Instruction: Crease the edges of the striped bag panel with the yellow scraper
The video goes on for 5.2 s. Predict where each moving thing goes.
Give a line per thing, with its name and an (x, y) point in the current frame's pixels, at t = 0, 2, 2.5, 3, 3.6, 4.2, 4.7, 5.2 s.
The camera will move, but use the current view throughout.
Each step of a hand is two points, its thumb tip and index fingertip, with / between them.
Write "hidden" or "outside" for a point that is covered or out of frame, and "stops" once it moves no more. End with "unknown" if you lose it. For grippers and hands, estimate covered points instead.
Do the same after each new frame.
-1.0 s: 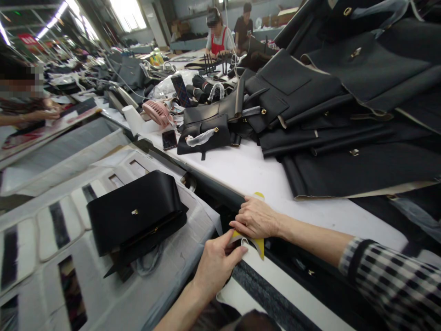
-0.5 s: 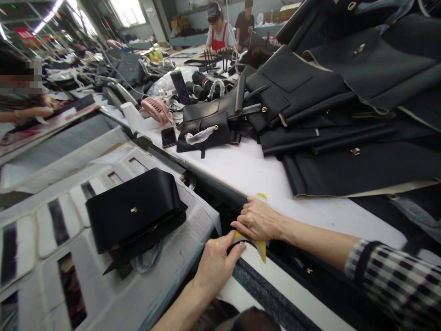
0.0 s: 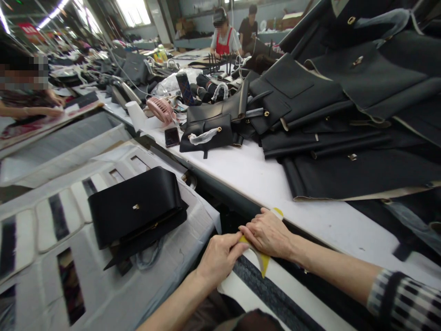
yellow scraper: (264, 250) (215, 321) (217, 316) (214, 321) outside outside outside (225, 313)
black bag with white striped panel: (276, 296) (307, 328) (307, 328) (307, 328) outside outside outside outside
right hand: (242, 228)/(254, 237) (205, 306)/(194, 314) (208, 297)/(194, 304) (206, 302)/(194, 307) outside outside outside/(234, 313) (215, 303)/(214, 298)

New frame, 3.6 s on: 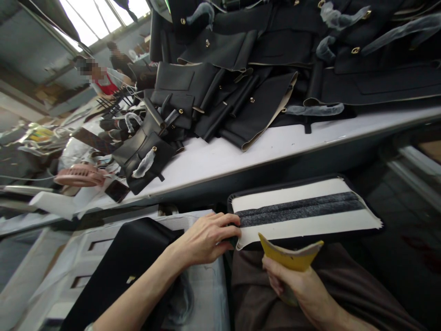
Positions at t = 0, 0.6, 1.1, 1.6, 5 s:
yellow scraper: (291, 261) (287, 257) (279, 256) (246, 252) (249, 264)
left hand: (230, 245)/(241, 238) (236, 241)/(237, 235) (235, 246)/(234, 241) (230, 245)/(232, 240) (217, 203)/(225, 195)
right hand: (261, 260)/(273, 281) (260, 255)/(259, 263) (259, 256)/(251, 245) (237, 255)/(234, 253) (235, 256)/(229, 277)

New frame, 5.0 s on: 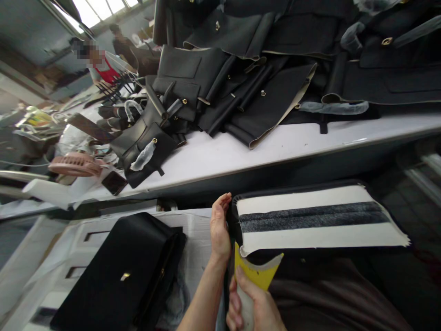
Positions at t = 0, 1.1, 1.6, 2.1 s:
yellow scraper: (255, 276) (263, 264) (263, 252) (268, 252)
black bag with white striped panel: (316, 218) (321, 212) (317, 212) (326, 214)
left hand: (222, 206)/(231, 197) (239, 203)/(243, 193) (239, 200)/(242, 191) (252, 189)/(248, 190)
right hand: (240, 266)/(232, 288) (246, 256)/(245, 287) (247, 251)/(257, 285) (251, 252)/(244, 278)

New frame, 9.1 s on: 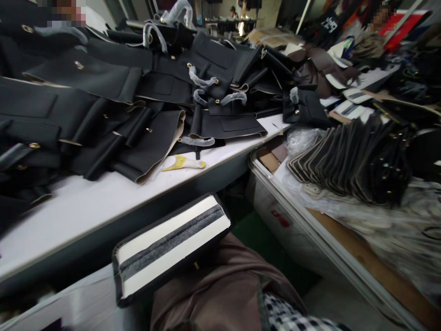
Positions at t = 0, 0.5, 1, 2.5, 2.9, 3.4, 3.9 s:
black base panel with metal studs: hidden hidden outside outside hidden (319, 194) (188, 249)
dark base panel with beige edging: hidden hidden hidden (437, 169) outside hidden hidden

